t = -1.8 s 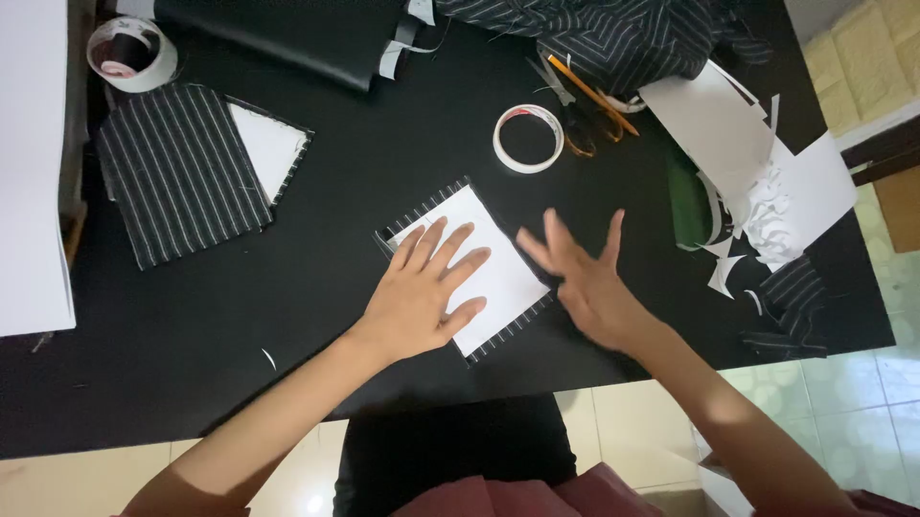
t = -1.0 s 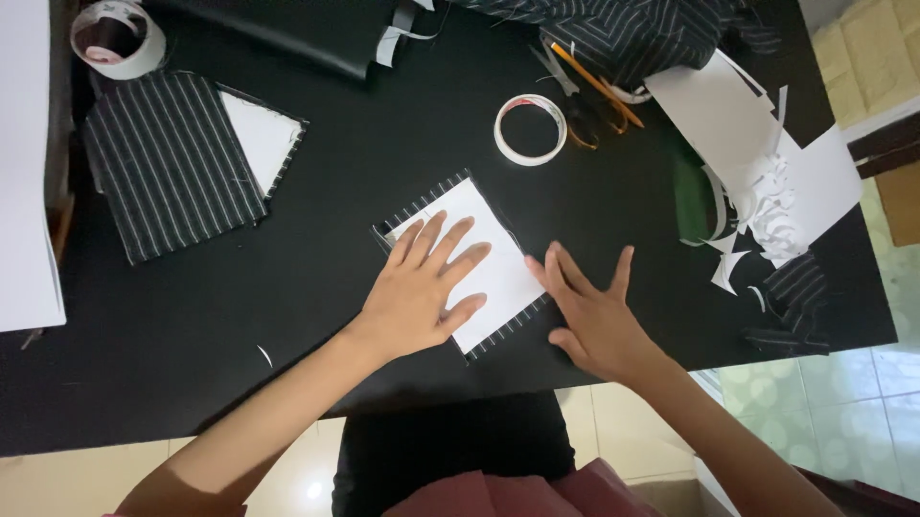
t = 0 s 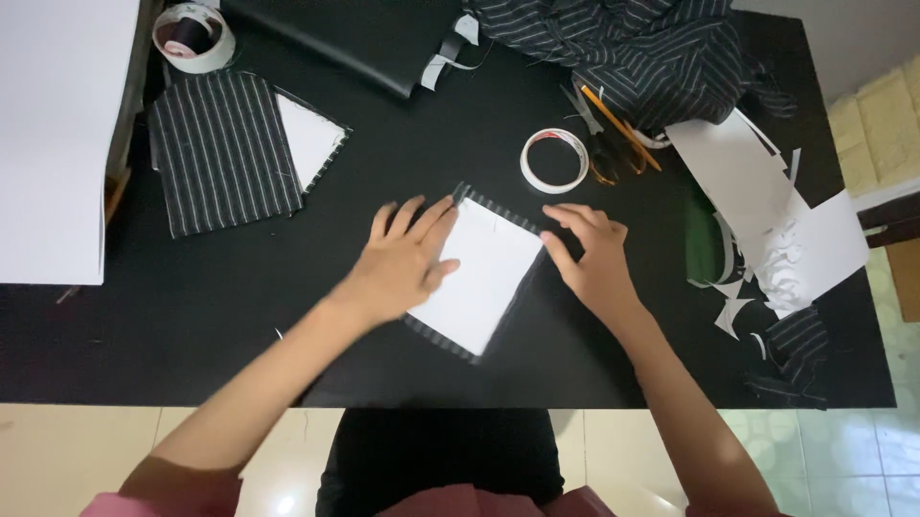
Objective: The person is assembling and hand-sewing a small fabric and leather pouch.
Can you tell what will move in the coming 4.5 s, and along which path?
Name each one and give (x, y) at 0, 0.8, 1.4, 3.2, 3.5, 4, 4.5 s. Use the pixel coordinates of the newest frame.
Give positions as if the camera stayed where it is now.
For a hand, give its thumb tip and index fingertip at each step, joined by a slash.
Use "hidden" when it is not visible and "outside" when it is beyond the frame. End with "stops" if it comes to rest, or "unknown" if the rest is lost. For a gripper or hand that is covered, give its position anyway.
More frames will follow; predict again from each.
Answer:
left hand: (458, 265)/(450, 217) (467, 250)/(481, 216) (463, 252)/(481, 216) (465, 252)/(486, 220) stops
right hand: (542, 237)/(542, 215) (495, 198)/(495, 187) (498, 179)/(490, 179) (541, 230)/(522, 187) (523, 270)/(510, 227) (492, 321)/(499, 233) (556, 285)/(536, 239)

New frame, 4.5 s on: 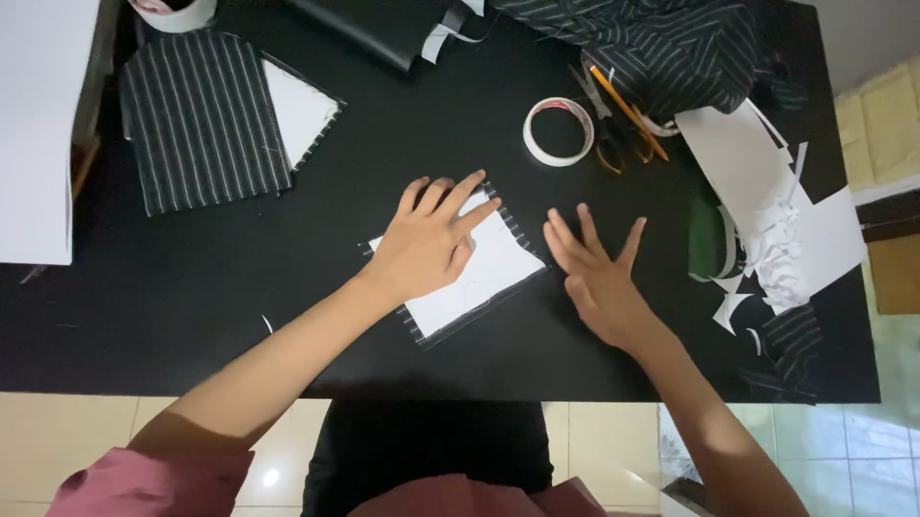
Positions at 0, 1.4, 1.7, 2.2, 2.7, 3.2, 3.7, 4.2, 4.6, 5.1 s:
square pinstriped fabric panel with white backing: (454, 263) (440, 241) (441, 252) (494, 257) (481, 244) (480, 245) (481, 242) (479, 248) stops
left hand: (465, 232)/(498, 203) (445, 214)/(445, 204) (425, 192)/(442, 185) (469, 286)/(476, 261) (503, 280)/(518, 234) (503, 278)/(518, 233) (502, 278)/(517, 235) stops
right hand: (563, 273)/(543, 224) (515, 296)/(505, 251) (475, 337)/(459, 293) (547, 233)/(542, 224) (544, 230)/(527, 197) (554, 206)/(553, 163) (545, 219)/(518, 184) (484, 296)/(485, 204) (525, 211)/(525, 151) (492, 259)/(479, 179)

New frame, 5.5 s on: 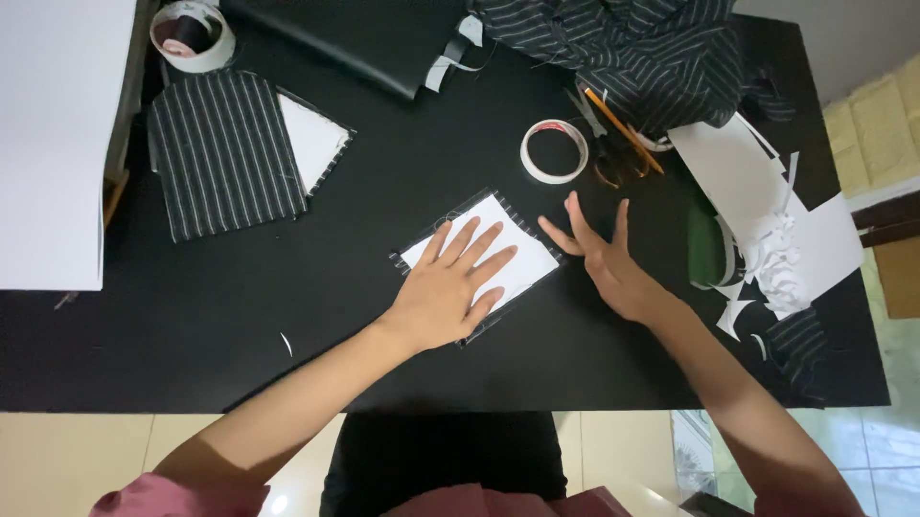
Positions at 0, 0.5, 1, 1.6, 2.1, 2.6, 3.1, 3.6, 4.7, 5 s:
square pinstriped fabric panel with white backing: (479, 267) (478, 265) (476, 264) (476, 266) (479, 265) (462, 267) (476, 258) (473, 265) (419, 229) (417, 228)
left hand: (500, 294)/(514, 250) (503, 294)/(512, 254) (503, 293)/(513, 254) (502, 293)/(516, 248) (416, 195)/(429, 194) (421, 258)/(407, 228) (426, 256)/(411, 229) (441, 267)/(414, 228) (407, 248)/(390, 194) (416, 245)/(387, 187)
right hand: (576, 258)/(562, 195) (523, 339)/(507, 260) (529, 312)/(518, 233) (551, 317)/(542, 243) (554, 314)/(551, 246) (436, 226)/(432, 203) (595, 143)/(582, 150) (894, 247)/(918, 225) (372, 236)/(365, 185) (419, 217)/(412, 170)

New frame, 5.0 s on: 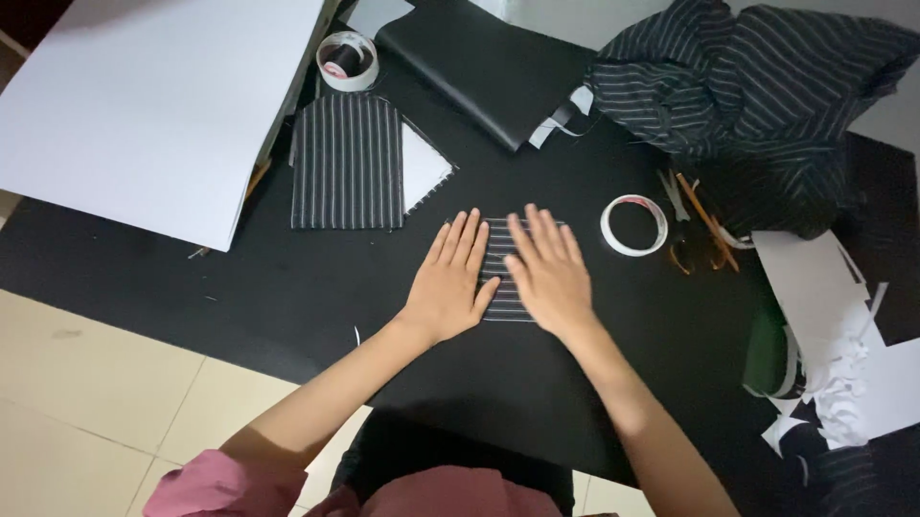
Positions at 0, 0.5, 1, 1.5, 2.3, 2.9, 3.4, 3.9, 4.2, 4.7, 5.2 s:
square pinstriped fabric panel with white backing: (506, 270) (506, 277) (494, 268) (514, 255) (523, 247) stops
pinstriped fabric panel with rounded flap: (348, 162) (348, 162) (362, 178) (378, 175) stops
crumpled pinstriped cloth: (747, 108) (747, 108) (747, 108) (747, 108) (747, 108) (747, 108) (762, 117) (775, 106) stops
black thread spool: hidden hidden hidden hidden hidden hidden hidden hidden hidden outside (568, 225)
left hand: (498, 284)/(484, 228) (402, 209)/(421, 198) (464, 224)/(456, 230) (458, 201)/(449, 197) (458, 214)/(465, 180) (459, 205)/(467, 172) (454, 206)/(463, 175) (454, 209)/(463, 177) (454, 209)/(463, 179) (474, 212)/(480, 184) (579, 238)/(583, 214)
right hand: (505, 259)/(509, 217) (627, 251)/(608, 229) (564, 259)/(555, 256) (631, 257)/(610, 245) (857, 284)/(857, 264) (772, 320)/(800, 304) (778, 218)/(771, 204) (719, 224)/(742, 230) (742, 220)/(755, 242) (897, 192)/outside (583, 225)/(579, 202)

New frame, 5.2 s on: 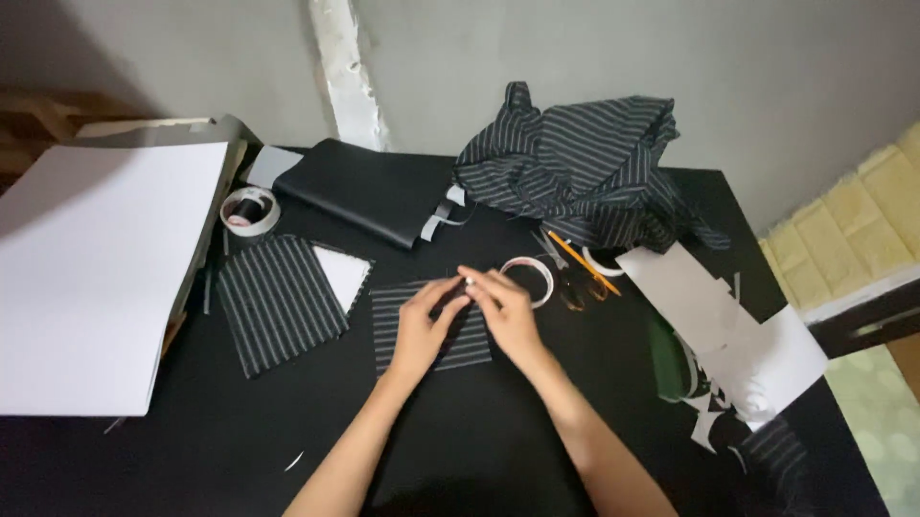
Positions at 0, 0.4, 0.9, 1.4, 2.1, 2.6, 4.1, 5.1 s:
black thread spool: (456, 289) (450, 289) (450, 288) (450, 294) (453, 309) (454, 316) (454, 316) (495, 279)
sewing needle: hidden hidden hidden hidden (507, 262) (468, 299) (411, 270) (456, 295)
left hand: (468, 297)/(466, 276) (461, 292)/(460, 275) (458, 290)/(457, 278) (462, 300)/(457, 282) (462, 311)/(459, 293) (462, 306)/(464, 304) (409, 272)/(409, 276) (456, 300)/(456, 285)
right hand: (468, 285)/(457, 268) (471, 283)/(472, 277) (472, 287)/(477, 286) (475, 285)/(474, 288) (519, 259)/(516, 264) (469, 293)/(471, 291) (634, 265)/(638, 243) (501, 287)/(486, 273)

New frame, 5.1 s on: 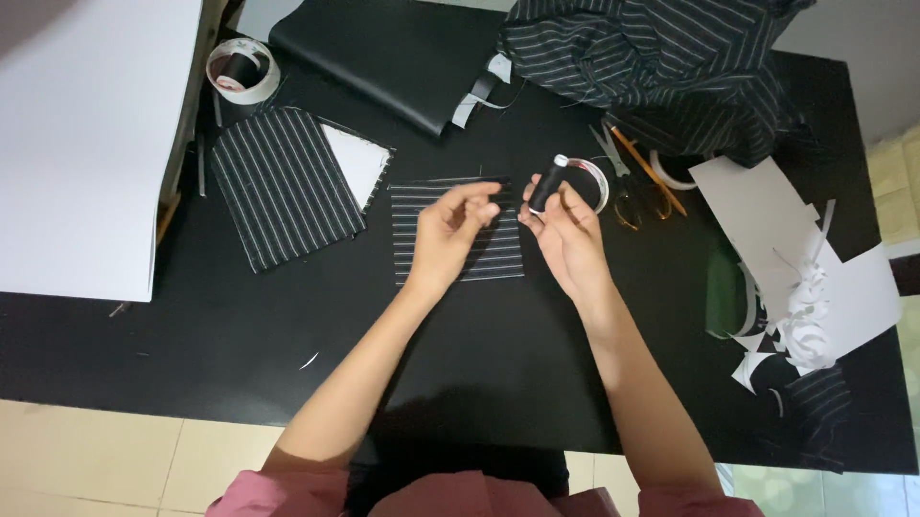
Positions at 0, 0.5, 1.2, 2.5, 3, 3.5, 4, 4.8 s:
black thread spool: (548, 184) (542, 195) (544, 229) (575, 191) (575, 191) (575, 191) (575, 191) hidden
sewing needle: (496, 200) (516, 214) (506, 200) (484, 118) (506, 118) (497, 117) (537, 128) (551, 138)
left hand: (496, 206)/(496, 189) (518, 227)/(519, 214) (516, 217)/(520, 213) (485, 139)/(489, 151) (497, 136)/(497, 160) (490, 128)/(494, 151) (534, 130)/(549, 116) (561, 150)/(583, 133)
right hand: (552, 195)/(534, 176) (526, 206)/(533, 186) (550, 197)/(538, 196) (571, 142)/(571, 118) (510, 136)/(499, 106) (524, 131)/(515, 128) (564, 127)/(579, 115) (565, 145)/(581, 149)

